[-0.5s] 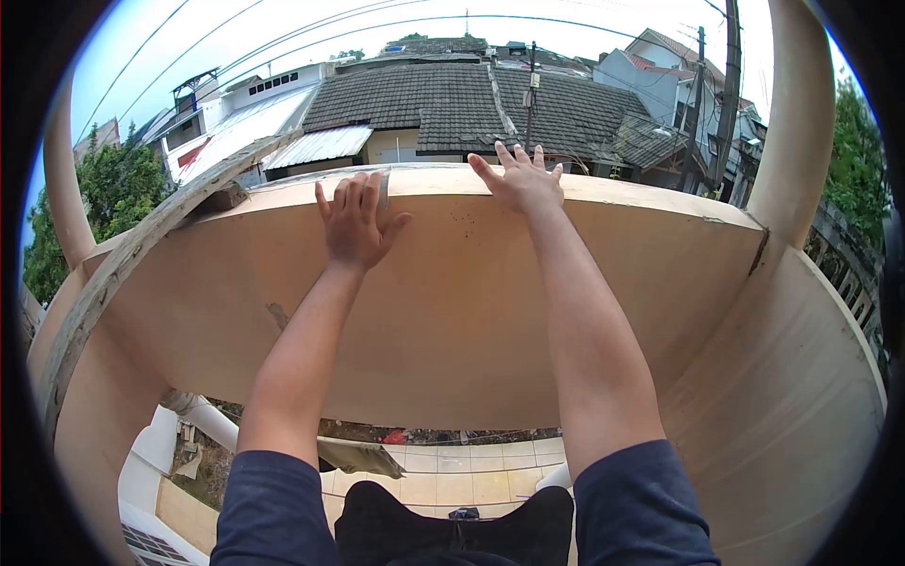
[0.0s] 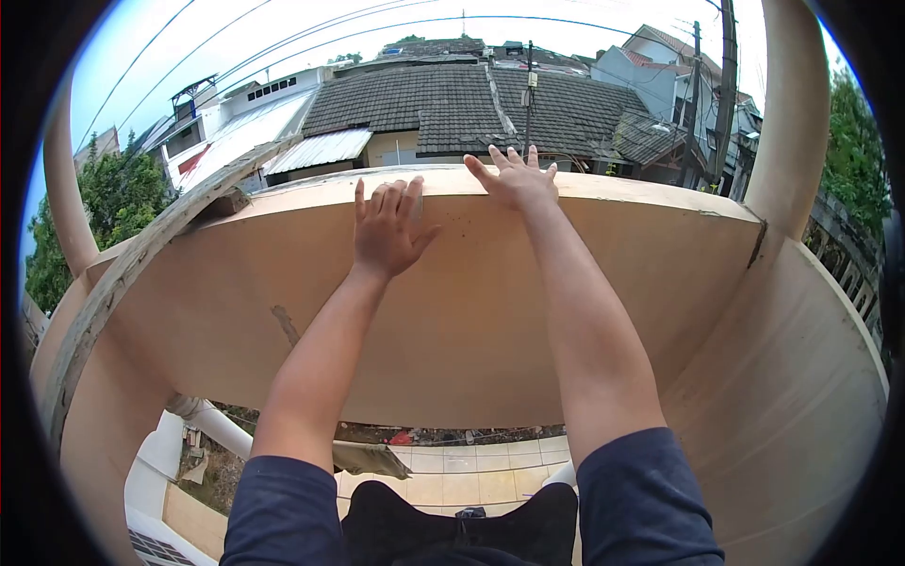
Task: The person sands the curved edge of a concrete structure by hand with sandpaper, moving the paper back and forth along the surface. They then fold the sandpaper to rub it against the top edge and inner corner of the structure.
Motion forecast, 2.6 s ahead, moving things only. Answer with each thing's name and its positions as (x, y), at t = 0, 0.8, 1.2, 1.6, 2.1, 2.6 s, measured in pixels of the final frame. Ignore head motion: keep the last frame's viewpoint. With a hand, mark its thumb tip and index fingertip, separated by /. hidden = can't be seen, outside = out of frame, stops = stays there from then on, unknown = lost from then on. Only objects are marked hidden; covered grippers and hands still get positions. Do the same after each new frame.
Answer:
small piece of sandpaper: (404, 201) (410, 186) (397, 189) (367, 190) (381, 183) (378, 186)
left hand: (440, 233)/(412, 180) (461, 221)/(425, 180) (449, 213)/(410, 186) (425, 213)/(385, 167) (435, 212)/(393, 170) (431, 209)/(390, 184)

